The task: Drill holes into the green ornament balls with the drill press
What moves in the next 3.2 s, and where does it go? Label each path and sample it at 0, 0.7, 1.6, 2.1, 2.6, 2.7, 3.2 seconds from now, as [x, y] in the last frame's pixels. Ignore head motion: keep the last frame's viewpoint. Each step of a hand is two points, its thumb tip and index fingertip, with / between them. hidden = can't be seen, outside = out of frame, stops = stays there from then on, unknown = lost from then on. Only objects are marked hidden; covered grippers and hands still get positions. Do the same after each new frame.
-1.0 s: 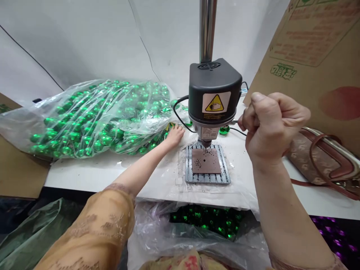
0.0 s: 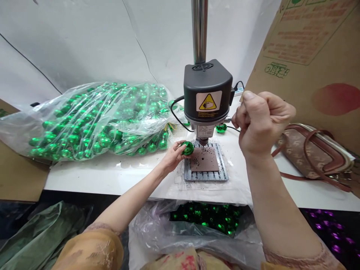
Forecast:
green ornament ball: [188, 149] [198, 149] [204, 155] stops
left hand: [186, 143]/[185, 142] [201, 152]/[193, 146] [208, 160]/[201, 150] stops
right hand: [245, 92]/[250, 123] [250, 89]/[252, 122] [247, 92]/[251, 124] [246, 115]/[256, 140] [243, 128]/[251, 149] [242, 129]/[250, 150] [242, 119]/[249, 145]

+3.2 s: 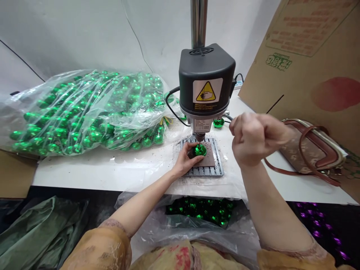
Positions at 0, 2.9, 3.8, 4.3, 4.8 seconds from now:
drill press feed lever: [229, 118] [226, 111] [227, 114] [230, 119] [230, 118]
green ornament ball: hidden [181, 127] [175, 150] [169, 153] [184, 151]
left hand: [205, 155]/[198, 145] [186, 133]/[181, 126] [179, 157]/[175, 146] [166, 147]/[167, 143] [182, 147]/[179, 141]
right hand: [243, 113]/[249, 142] [241, 88]/[250, 114] [245, 86]/[250, 115] [246, 85]/[251, 114] [249, 80]/[250, 114]

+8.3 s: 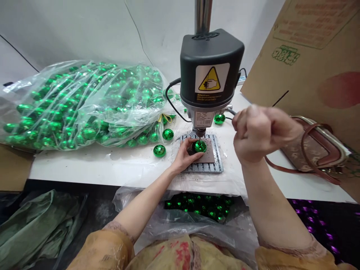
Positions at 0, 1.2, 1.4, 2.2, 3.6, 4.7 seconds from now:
drill press feed lever: hidden [234, 106] [235, 107] [236, 105] [232, 114] [234, 107]
green ornament ball: [159, 151] [171, 148] [190, 149] [197, 145] [200, 147] hidden
left hand: [204, 152]/[198, 141] [173, 150]/[169, 141] [190, 148]/[184, 140] [200, 150]/[195, 138] [204, 154]/[197, 141] [184, 161]/[185, 155]

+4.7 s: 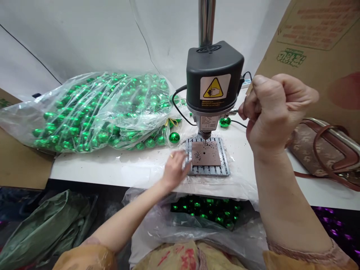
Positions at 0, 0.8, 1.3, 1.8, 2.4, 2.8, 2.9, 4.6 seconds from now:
drill press feed lever: [238, 111] [239, 111] [240, 112] [238, 114] [237, 117] [237, 118] hidden [242, 107]
green ornament ball: [174, 138] [197, 143] [206, 149] [206, 149] [206, 149] [206, 149] [205, 150] hidden
left hand: [191, 164]/[191, 158] [200, 145]/[195, 138] [210, 155]/[204, 142] stops
right hand: [257, 78]/[261, 112] [257, 73]/[261, 111] [260, 71]/[263, 111] [259, 101]/[265, 133] [249, 119]/[255, 144] [245, 130]/[256, 150] unknown

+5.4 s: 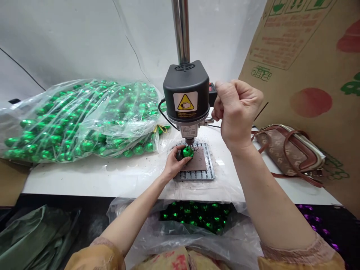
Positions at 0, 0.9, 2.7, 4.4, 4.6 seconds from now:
green ornament ball: hidden hidden hidden [172, 131] [170, 139]
left hand: [191, 156]/[186, 147] [196, 161]/[191, 149] [196, 159]/[190, 150] [176, 135]/[175, 129] [174, 142]/[173, 134]
right hand: [214, 80]/[227, 108] [216, 76]/[226, 109] [221, 109]/[229, 136] [218, 97]/[224, 125] [218, 99]/[224, 126]

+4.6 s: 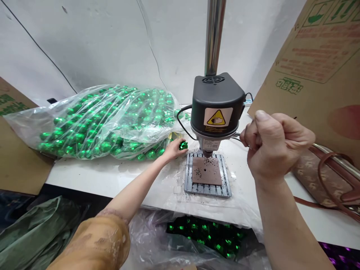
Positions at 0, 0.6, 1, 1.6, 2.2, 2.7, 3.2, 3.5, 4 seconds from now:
green ornament ball: [183, 146] [181, 152] [194, 163] [198, 160] [205, 166] stops
left hand: [187, 149]/[186, 141] [188, 156]/[183, 145] [193, 156]/[192, 151] [202, 164]/[197, 153] [210, 172]/[206, 157] stops
right hand: [255, 114]/[260, 145] [259, 116]/[261, 146] [258, 114]/[260, 145] [262, 114]/[262, 146] [262, 114]/[264, 145] [258, 124]/[264, 155] [257, 142]/[266, 166] [252, 149]/[260, 171] [255, 128]/[260, 157]

